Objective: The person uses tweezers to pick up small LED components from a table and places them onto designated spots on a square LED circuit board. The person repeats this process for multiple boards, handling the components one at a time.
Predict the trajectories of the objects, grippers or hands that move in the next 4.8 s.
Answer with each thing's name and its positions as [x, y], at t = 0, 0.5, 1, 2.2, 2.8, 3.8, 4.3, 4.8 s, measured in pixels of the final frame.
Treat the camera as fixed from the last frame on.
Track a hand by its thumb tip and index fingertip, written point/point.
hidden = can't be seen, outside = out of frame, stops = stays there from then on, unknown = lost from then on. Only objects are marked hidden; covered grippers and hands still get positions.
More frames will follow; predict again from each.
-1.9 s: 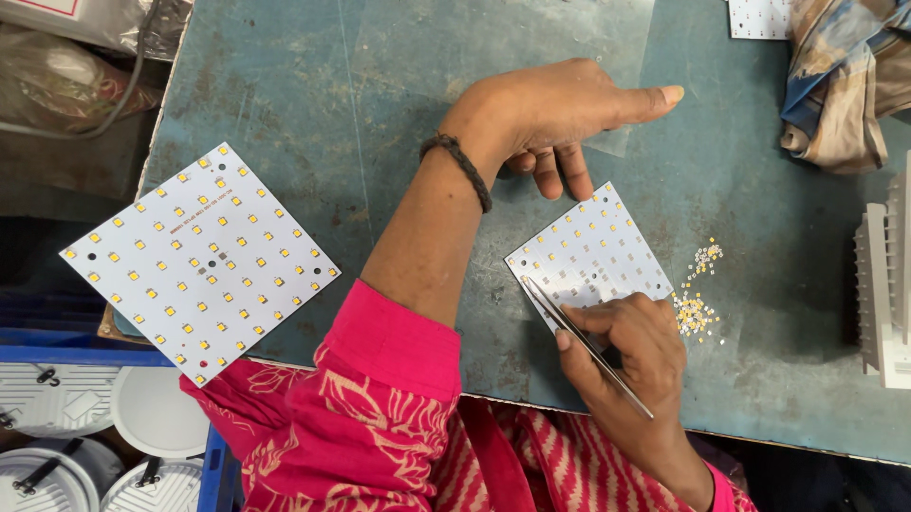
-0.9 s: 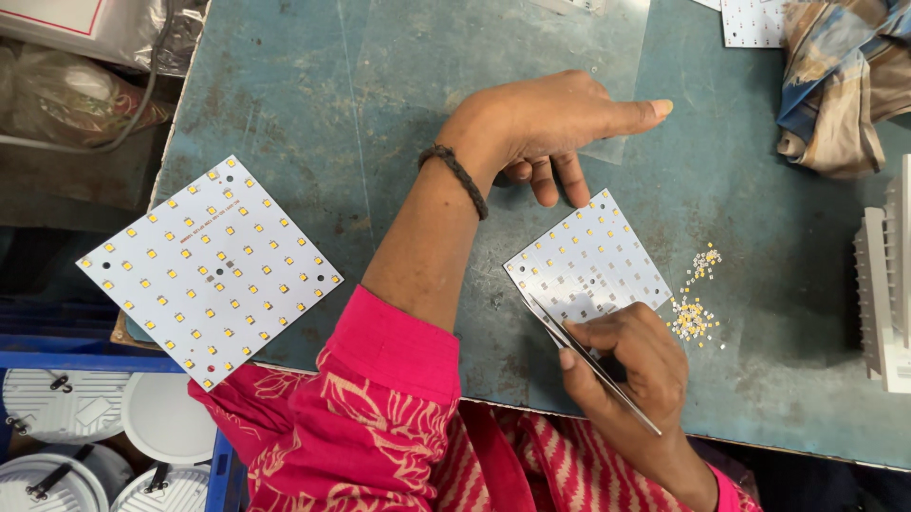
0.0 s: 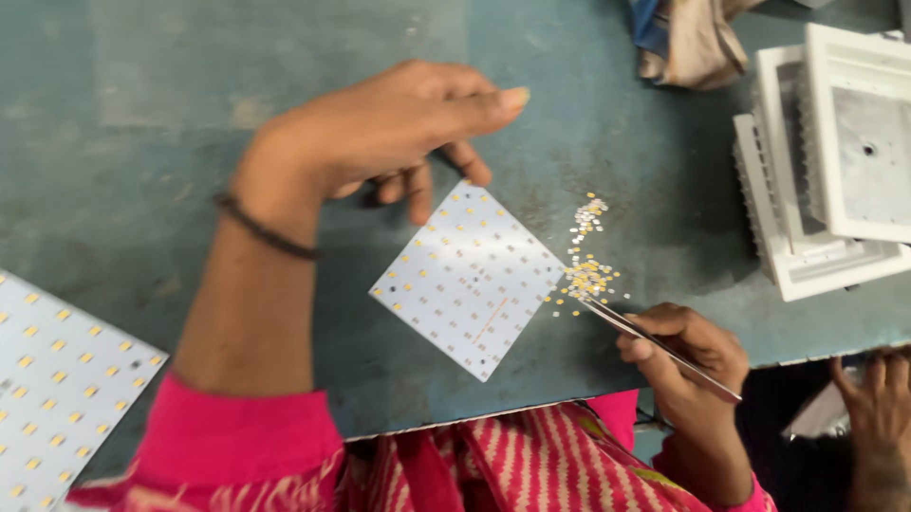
metal tweezers: [660, 348] [647, 357] [642, 352] [565, 409] [598, 307] [633, 266] stops
left hand: [512, 97]/[494, 115] [529, 114]/[496, 142] [524, 118]/[492, 145] [527, 106]/[504, 111] [561, 108]/[535, 103] [576, 82]/[574, 105] [586, 66]/[573, 109] [575, 75]/[566, 76]
right hand: [635, 336]/[637, 325] [616, 340]/[635, 340] [611, 339]/[626, 330] [534, 388]/[545, 375] [580, 288]/[583, 290] [599, 263]/[599, 268] [603, 261]/[603, 266] [615, 271]/[612, 273]

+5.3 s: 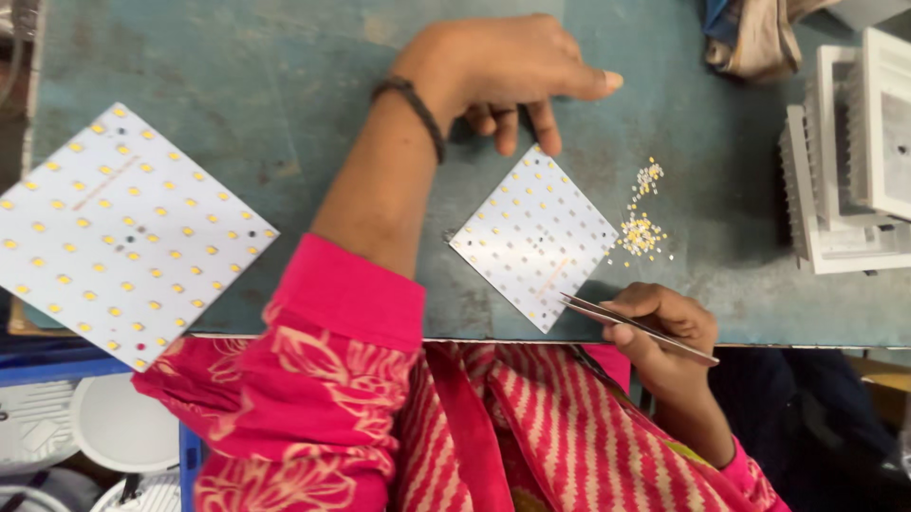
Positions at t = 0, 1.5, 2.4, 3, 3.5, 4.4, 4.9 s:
metal tweezers: [639, 329] [671, 330] [540, 334] [668, 300] [669, 301] [571, 322] [685, 287]
partly filled white square LED circuit board: [534, 239] [534, 239] [517, 239] [516, 279] stops
left hand: [617, 85]/[575, 95] [590, 106]/[557, 120] [587, 97]/[551, 108] [614, 147]/[571, 157] [616, 147]/[574, 157] [601, 151]/[568, 152] [607, 151]/[569, 161]
right hand: [613, 323]/[615, 314] [645, 312]/[659, 309] [512, 318]/[524, 310] [640, 283]/[650, 276] [642, 283]/[652, 274] [538, 306]/[552, 298] [661, 262]/[663, 256]

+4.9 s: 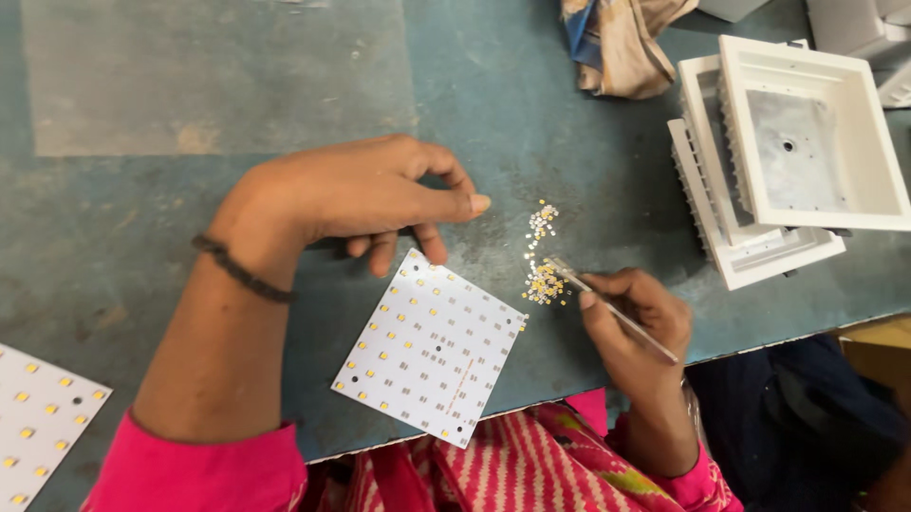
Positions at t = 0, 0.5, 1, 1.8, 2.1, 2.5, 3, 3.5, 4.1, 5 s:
metal tweezers: [613, 311] [600, 306] [521, 333] [567, 329] [630, 308] [619, 308] [545, 329] [542, 327] [580, 303] [563, 309]
right hand: [586, 289]/[588, 281] [571, 290]/[578, 282] [500, 330]/[506, 315] [541, 315]/[548, 304] [602, 289]/[606, 284] [589, 295]/[597, 286] [522, 323]/[531, 311] [517, 321]/[526, 308] [561, 283]/[570, 272] [536, 299]/[547, 287]

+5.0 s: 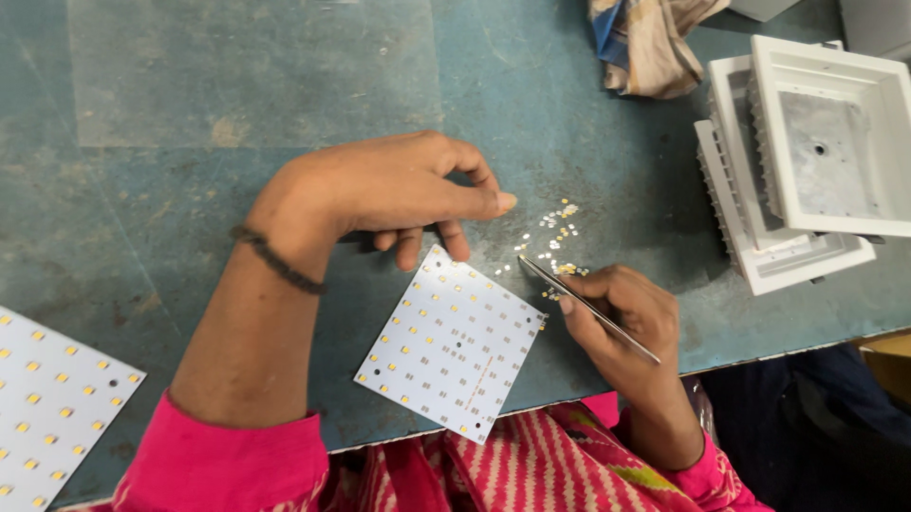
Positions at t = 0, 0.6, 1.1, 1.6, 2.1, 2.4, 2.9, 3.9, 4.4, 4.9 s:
metal tweezers: [589, 309] [523, 363] [561, 339] [552, 341] [629, 300] [591, 297] [590, 300] [504, 401] [640, 324] [602, 348]
right hand: [562, 299]/[573, 287] [489, 359]/[500, 342] [525, 329]/[538, 316] [520, 335]/[530, 317] [599, 281]/[603, 269] [564, 287]/[574, 268] [560, 294]/[567, 274] [474, 389]/[485, 375] [617, 299]/[629, 292] [574, 331]/[592, 327]

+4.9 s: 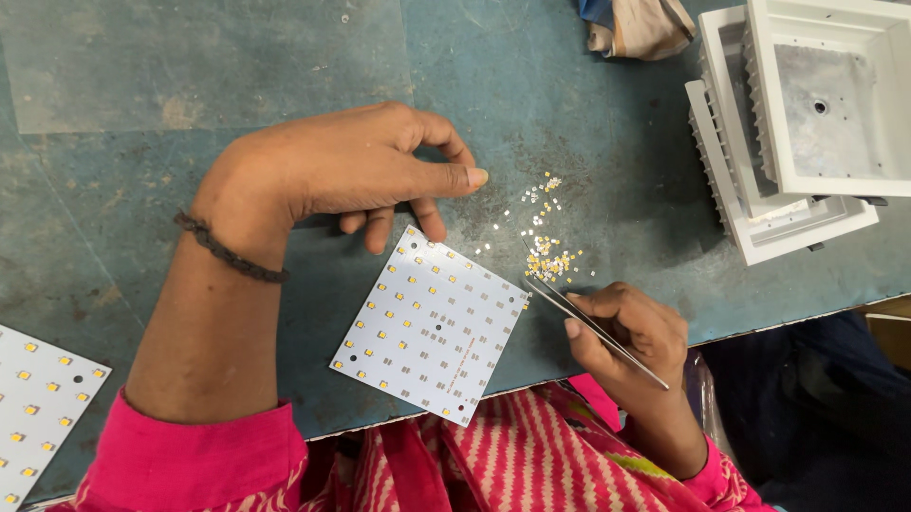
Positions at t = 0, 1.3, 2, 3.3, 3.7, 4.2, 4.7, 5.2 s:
metal tweezers: [598, 333] [488, 398] [478, 396] [607, 350] [592, 350] [591, 357] [589, 368] [495, 428]
left hand: [484, 178]/[465, 183] [483, 173]/[466, 168] [482, 171]/[464, 169] [472, 176]/[458, 174] [469, 173]/[459, 175] [467, 173]/[458, 174] [469, 180]/[454, 174] [473, 168]/[452, 166]
right hand: [569, 315]/[588, 311] [458, 383]/[471, 372] [444, 379]/[454, 363] [572, 335]/[586, 327] [558, 339]/[577, 329] [557, 347]/[571, 331] [548, 354]/[561, 345] [464, 409]/[481, 405]

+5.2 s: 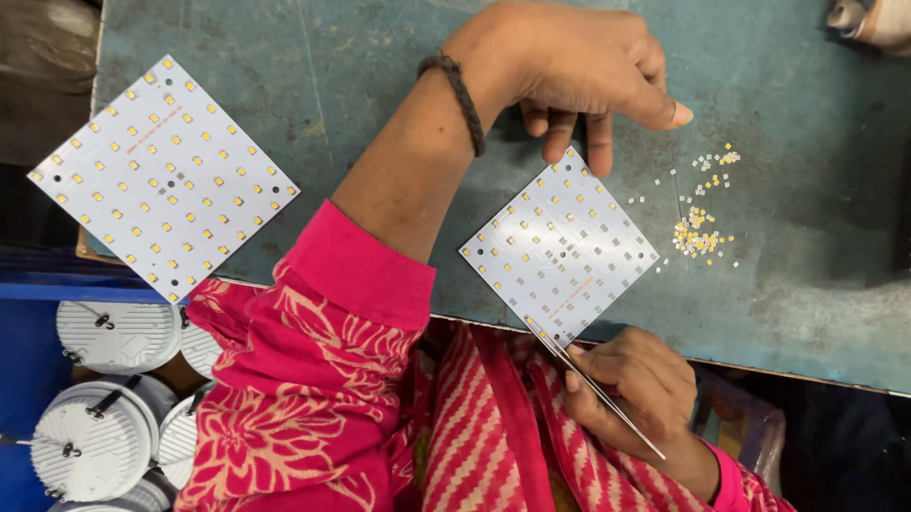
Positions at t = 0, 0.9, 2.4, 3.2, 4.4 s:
metal tweezers: [596, 388] [740, 349] [575, 363] [596, 370] [721, 353]
right hand: [568, 361]/[588, 362] [727, 319]/[750, 317] [552, 341]/[567, 334] [570, 344]/[582, 339] [691, 329]/[711, 330]

